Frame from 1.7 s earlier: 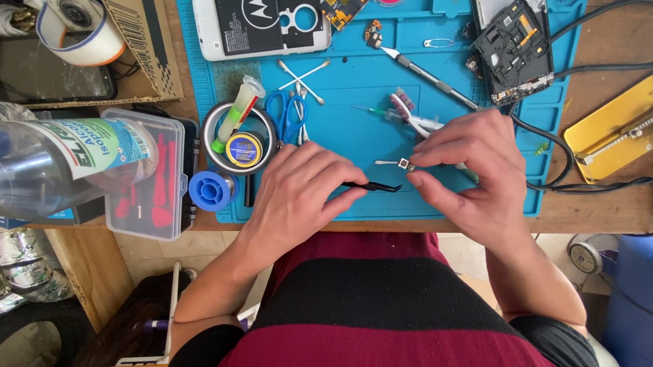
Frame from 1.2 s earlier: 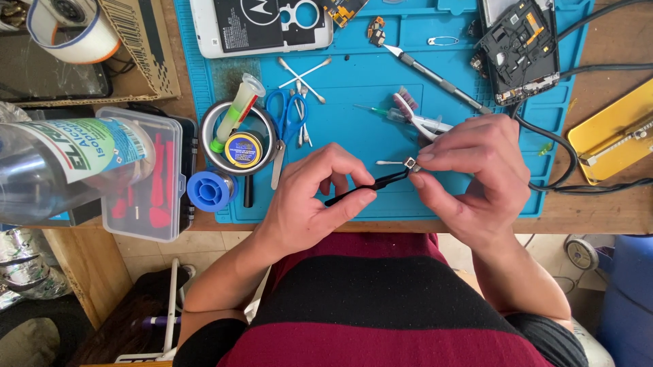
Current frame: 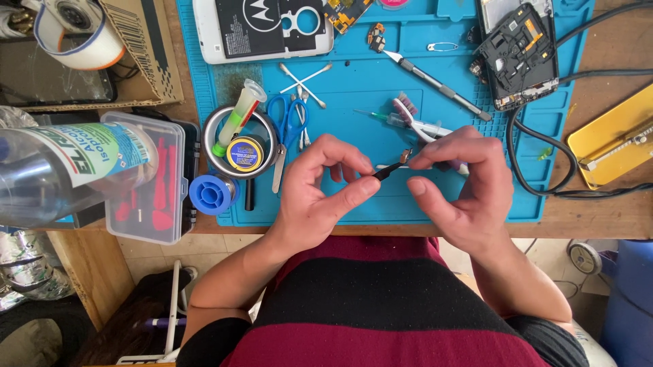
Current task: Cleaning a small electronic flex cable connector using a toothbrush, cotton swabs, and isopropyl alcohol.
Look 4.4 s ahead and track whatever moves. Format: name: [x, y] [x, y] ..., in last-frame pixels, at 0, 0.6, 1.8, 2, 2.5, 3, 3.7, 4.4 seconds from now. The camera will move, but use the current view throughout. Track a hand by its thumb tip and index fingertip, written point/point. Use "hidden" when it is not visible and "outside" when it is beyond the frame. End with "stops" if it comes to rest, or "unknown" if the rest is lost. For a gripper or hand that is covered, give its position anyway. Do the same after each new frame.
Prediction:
black curved tweezers: [375, 177] [387, 149] [426, 63] [415, 26] [405, 13] [399, 4] [444, 39] [473, 59]
small square phone camera module: [404, 158] [380, 129] [377, 36] outside outside outside [383, 37] [393, 33]
left hand: [375, 183]/[364, 171] [382, 168]/[360, 144] [389, 204]/[377, 198] [393, 213]/[384, 205] [386, 220]/[380, 212] [385, 222]/[380, 215] [388, 223]/[383, 217] [397, 219]/[393, 211]
right hand: [413, 180]/[436, 158] [374, 184]/[388, 174] [435, 70]/[448, 65] [424, 33]/[438, 24] [415, 10]/[438, 21] outside/[430, 6] [464, 41]/[479, 51] [484, 64]/[499, 63]

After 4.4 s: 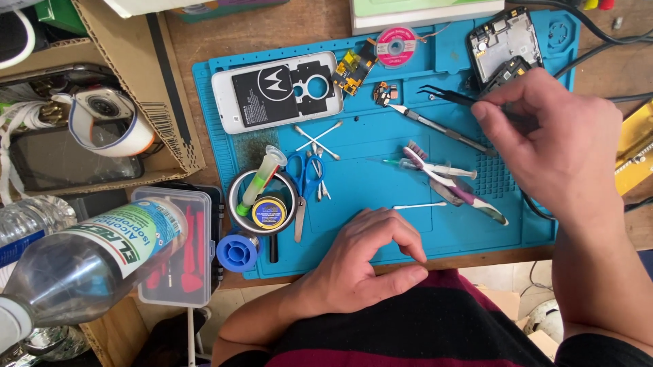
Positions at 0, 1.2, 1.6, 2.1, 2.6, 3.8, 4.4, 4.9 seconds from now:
black curved tweezers: [471, 103] [448, 98] [452, 90] [438, 84] [430, 97] [461, 139] [444, 204] [430, 215]
round fingerprint sensor with orange flex cable: [382, 94] [382, 94] [382, 94] [382, 94] [372, 99] [391, 146] [381, 215] [379, 225]
left hand: [425, 269]/[420, 260] [427, 269]/[420, 259] [428, 269]/[421, 259] [428, 272]/[422, 261] [428, 271]/[422, 261] [431, 269]/[423, 258] [380, 231]/[368, 214] [379, 233]/[373, 220]
right hand: [483, 108]/[497, 105] [456, 97]/[472, 104] [465, 88]/[480, 86] [451, 81]/[467, 75] [444, 93]/[455, 87] [475, 136]/[485, 145] [463, 201]/[472, 206] [445, 227]/[453, 209]

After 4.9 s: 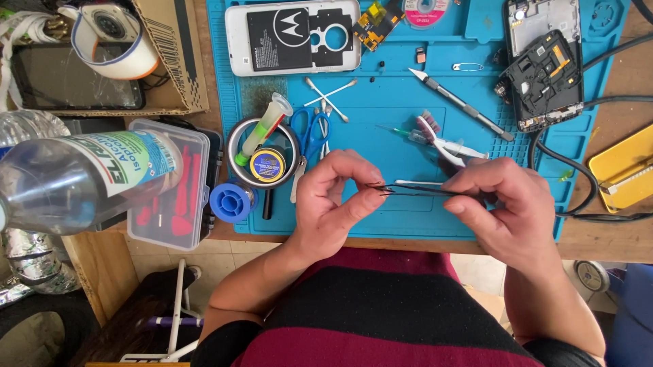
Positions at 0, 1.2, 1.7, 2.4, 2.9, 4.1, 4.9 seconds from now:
black curved tweezers: [434, 190] [419, 212] [395, 218] [365, 191] [349, 190] [335, 181] [335, 177]
round fingerprint sensor with orange flex cable: [380, 188] [383, 183] [404, 172] [424, 182] [411, 184] [400, 194] [410, 203]
left hand: [379, 195]/[374, 182] [410, 206]/[420, 196] [404, 199]/[395, 205] [398, 196]/[399, 182] [391, 187]/[393, 197] [381, 181]/[370, 205] [376, 182]/[371, 209]
right hand: [448, 204]/[458, 187] [417, 225]/[432, 229] [437, 215]/[445, 188] [414, 187]/[424, 187] [405, 186]/[406, 185] [418, 182]/[416, 192] [425, 194]/[422, 200]

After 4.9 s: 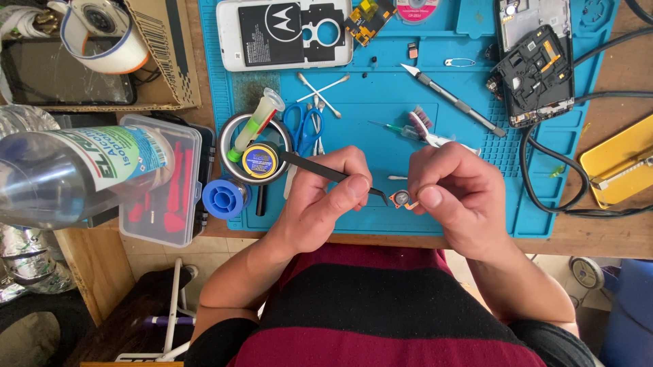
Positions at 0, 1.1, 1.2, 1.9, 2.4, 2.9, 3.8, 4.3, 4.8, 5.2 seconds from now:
black curved tweezers: [329, 173] [311, 167] stops
round fingerprint sensor with orange flex cable: [403, 199] [381, 182] [381, 178] [378, 175] [376, 175] [376, 172] [377, 166] stops
clear syringe with green needle hub: [439, 141] [439, 141] [439, 141] [439, 141] [424, 149] [419, 147] [451, 186] [449, 189] [458, 183] [457, 184]
purple and white toothbrush: [434, 143] [434, 143] [434, 143] [434, 143] [440, 167] [432, 163] stops
left hand: [369, 178]/[365, 205] [347, 164]/[347, 191] [348, 163]/[345, 191] [345, 162]/[347, 185] [341, 163]/[344, 185] [342, 163]/[341, 186] [345, 160]/[346, 181] [343, 159]/[343, 182] stops
right hand: [417, 190]/[415, 196] [484, 172]/[476, 153] [519, 156]/[526, 149] [468, 144]/[477, 137] [439, 146]/[451, 126] [426, 153]/[448, 147] [489, 202]/[515, 189] [485, 204]/[507, 191] stops

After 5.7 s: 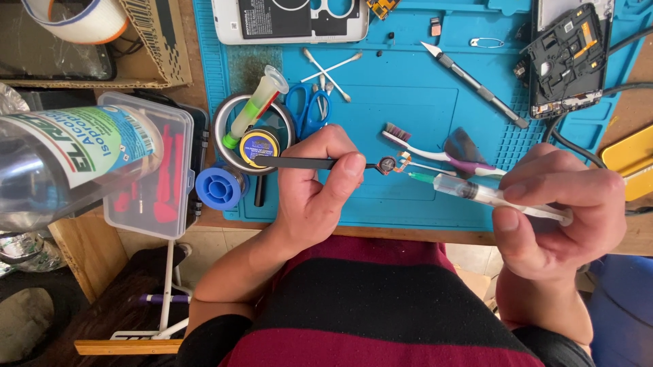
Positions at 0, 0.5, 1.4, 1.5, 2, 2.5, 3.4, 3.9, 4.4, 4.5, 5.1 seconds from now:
black curved tweezers: [314, 163] [311, 163] [308, 163] [308, 163] [310, 164] [311, 165] [375, 232] [375, 242] [377, 242] stops
round fingerprint sensor with orange flex cable: [391, 164] [389, 164] [384, 164] [384, 164] [385, 166] [386, 167] [393, 214] [392, 222] stops
clear syringe with green needle hub: [486, 195] [501, 199] [500, 202] [501, 200] [501, 195] [504, 196] [555, 229] [523, 236] [523, 227] [521, 235] [501, 240]
left hand: [356, 156]/[353, 179] [351, 155]/[351, 180] [346, 157]/[348, 179] [347, 157]/[347, 180] [349, 158]/[350, 181] [350, 158]/[350, 183] [385, 244]/[354, 230] [384, 250]/[356, 237] stops
right hand: [503, 204]/[525, 192] [521, 211]/[543, 196] [519, 215]/[540, 201] [520, 211]/[533, 199] [522, 206]/[537, 195] [526, 206]/[540, 197] [590, 249]/[590, 230] [549, 249]/[553, 233] [548, 240]/[552, 225] [548, 250]/[551, 234] [525, 254]/[530, 235]

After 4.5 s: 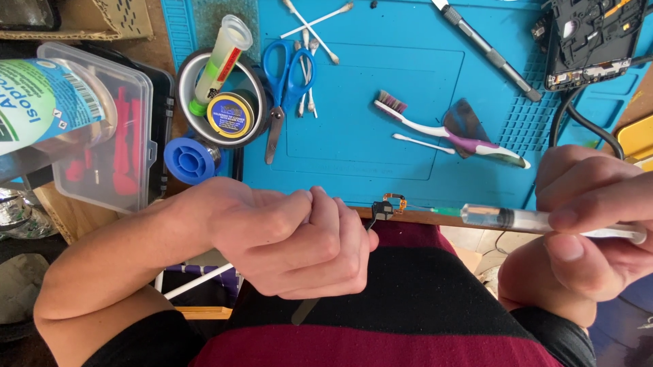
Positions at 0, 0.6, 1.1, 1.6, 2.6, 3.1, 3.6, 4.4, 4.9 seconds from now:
black curved tweezers: [367, 227] [371, 225] [375, 213] [389, 250] [326, 220] [338, 163] [298, 150] [288, 147] [286, 152]
round fingerprint sensor with orange flex cable: [386, 208] [388, 206] [400, 198] [422, 221] [411, 222] [422, 227] [390, 166] [380, 138] [381, 142]
clear syringe with green needle hub: [529, 220] [506, 226] [500, 143] [494, 94] stops
purple and white toothbrush: [452, 138] [452, 138] [452, 138] [452, 138] [452, 138] [452, 138] [453, 137] [457, 176] [454, 182]
left hand: [374, 241]/[344, 221] [373, 238]/[342, 222] [381, 216]/[354, 206] [399, 271]/[377, 232] [390, 238]/[385, 207] [398, 191]/[379, 210] [358, 151]/[368, 174] [342, 136]/[361, 159] [344, 143]/[363, 159]
right hand: [558, 239]/[564, 221] [532, 243]/[540, 222] [506, 166]/[531, 157] [417, 227]/[416, 174] [396, 229]/[405, 202] [438, 231]/[411, 192] [456, 143]/[491, 139] [465, 190]/[470, 168] [457, 192]/[470, 178]

